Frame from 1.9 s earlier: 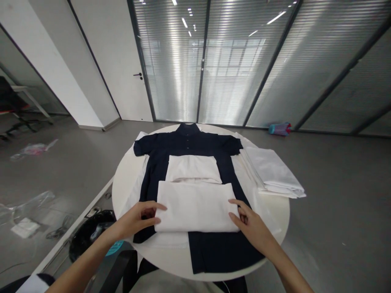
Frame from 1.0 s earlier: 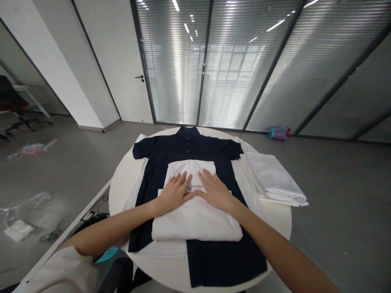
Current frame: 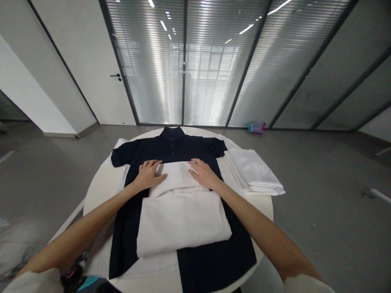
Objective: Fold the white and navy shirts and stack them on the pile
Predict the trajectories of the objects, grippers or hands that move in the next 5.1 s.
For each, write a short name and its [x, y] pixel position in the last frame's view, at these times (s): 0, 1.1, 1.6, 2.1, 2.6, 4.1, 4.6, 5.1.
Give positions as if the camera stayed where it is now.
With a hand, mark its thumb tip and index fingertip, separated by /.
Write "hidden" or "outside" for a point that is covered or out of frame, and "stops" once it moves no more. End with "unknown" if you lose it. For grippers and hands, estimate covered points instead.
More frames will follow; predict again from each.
white shirt: [182, 208] [181, 226] [181, 227] [184, 225] [193, 205] [265, 169] stops
left hand: [166, 174]/[163, 163] [151, 261]/[162, 248] [175, 251]/[189, 222] [150, 215]/[150, 201] [157, 186]/[157, 166] [183, 154]/[182, 152] [148, 178]/[151, 172] [117, 282]/[131, 264]
right hand: [189, 172]/[188, 164] [216, 245]/[212, 243] [187, 226]/[183, 201] [207, 200]/[210, 193] [227, 202]/[228, 186] [206, 166]/[206, 166] [195, 173]/[194, 172] [195, 174]/[194, 172]

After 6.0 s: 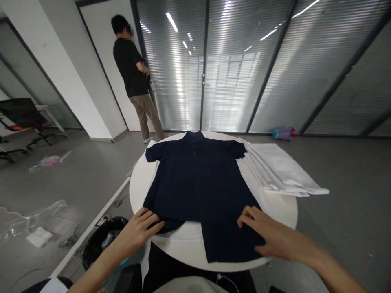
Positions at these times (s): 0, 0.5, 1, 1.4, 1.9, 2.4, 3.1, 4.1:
navy short-sleeved shirt: [198, 189] [198, 185] [197, 179] [197, 181] [196, 185] [197, 187] stops
left hand: [155, 225]/[165, 224] [161, 225]/[170, 219] [162, 221]/[172, 216] [172, 233]/[183, 228] [185, 250]/[189, 248] [217, 262]/[218, 250] [228, 240]/[228, 240] [157, 240]/[156, 228]
right hand: [260, 245]/[240, 230] [265, 242]/[258, 223] [272, 211]/[271, 205] [269, 226]/[263, 218] [278, 230]/[273, 223] [273, 228]/[273, 230] [275, 223]/[272, 217] unknown

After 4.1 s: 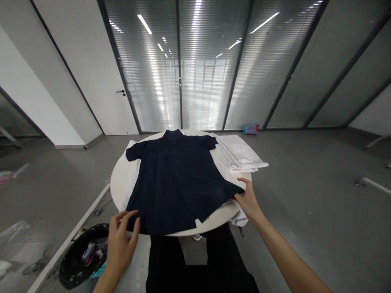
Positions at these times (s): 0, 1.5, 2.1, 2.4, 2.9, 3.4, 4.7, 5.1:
left hand: [142, 221]/[140, 213] [159, 169]/[160, 166] [149, 153]/[146, 150] [133, 150]/[130, 150] [129, 151]/[127, 152] [163, 141]/[160, 143] [161, 150]/[161, 148] [160, 152]/[161, 149]

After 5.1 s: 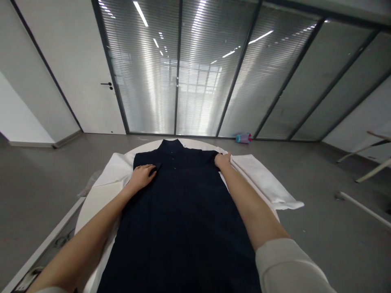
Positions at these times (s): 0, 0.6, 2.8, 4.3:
navy short-sleeved shirt: [180, 212] [180, 212] [179, 200] [178, 202]
right hand: [213, 159]/[214, 154] [192, 172]/[190, 165] stops

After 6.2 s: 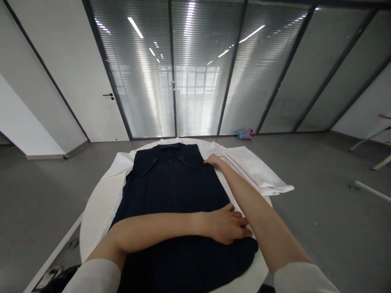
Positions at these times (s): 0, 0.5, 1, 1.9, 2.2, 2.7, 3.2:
navy short-sleeved shirt: [176, 203] [168, 206] [161, 206] [156, 207] [155, 206] [159, 202] [160, 202]
left hand: [238, 237]/[250, 234] [221, 237]/[223, 237] [185, 252]/[181, 259] [179, 259]/[183, 235] [168, 252]/[170, 240] [111, 208]/[112, 223] [128, 157]/[129, 158]
right hand: [203, 161]/[207, 163] [198, 155]/[202, 158] [185, 144]/[188, 143] [166, 148]/[170, 148] [149, 153]/[148, 150] outside [94, 281]/[102, 278]

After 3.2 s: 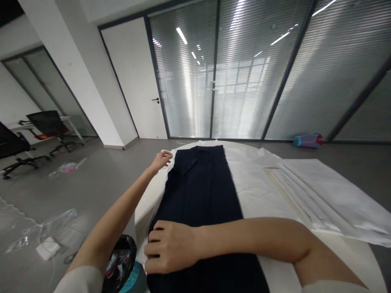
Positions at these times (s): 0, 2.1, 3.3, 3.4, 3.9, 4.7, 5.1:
navy short-sleeved shirt: [200, 207] [212, 201] [214, 203] [216, 204] [219, 222] [214, 223] [213, 189]
left hand: [172, 155]/[172, 157] [207, 150]/[206, 152] [228, 166]/[230, 162] [228, 173]/[231, 171] [182, 245]/[203, 255] [174, 254]/[202, 259] [191, 190]/[190, 204]
right hand: [148, 264]/[152, 263] [212, 284]/[215, 274] [216, 278]/[201, 255] [218, 282]/[202, 254] [243, 246]/[229, 246] [263, 268]/[250, 266] [245, 198]/[245, 203]

